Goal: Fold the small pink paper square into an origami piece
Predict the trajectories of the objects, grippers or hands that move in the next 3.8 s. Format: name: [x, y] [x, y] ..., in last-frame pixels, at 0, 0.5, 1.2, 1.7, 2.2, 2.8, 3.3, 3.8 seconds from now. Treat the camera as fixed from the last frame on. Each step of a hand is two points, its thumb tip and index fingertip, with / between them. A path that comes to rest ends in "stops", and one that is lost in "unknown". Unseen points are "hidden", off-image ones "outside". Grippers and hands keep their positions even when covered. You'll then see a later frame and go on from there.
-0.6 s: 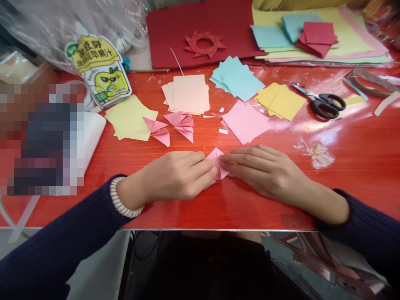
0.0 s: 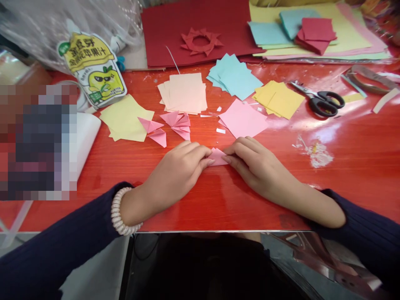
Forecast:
small pink folded origami paper: [217, 157] [215, 157] [215, 158] [216, 158] [224, 154] [227, 159] [229, 161] [225, 156]
left hand: [212, 160]/[210, 159] [214, 157]/[216, 148] [222, 162]/[214, 151] [225, 154]/[219, 155] [222, 154]/[230, 146] [218, 155]/[235, 144] [214, 156]/[236, 151] [210, 153]/[223, 162]
right hand: [228, 157]/[222, 158] [224, 157]/[218, 145] [238, 159]/[236, 168] [232, 183]/[233, 173] [236, 155]/[232, 151] [236, 158]/[232, 148] [242, 154]/[235, 158] [240, 162]/[228, 164]

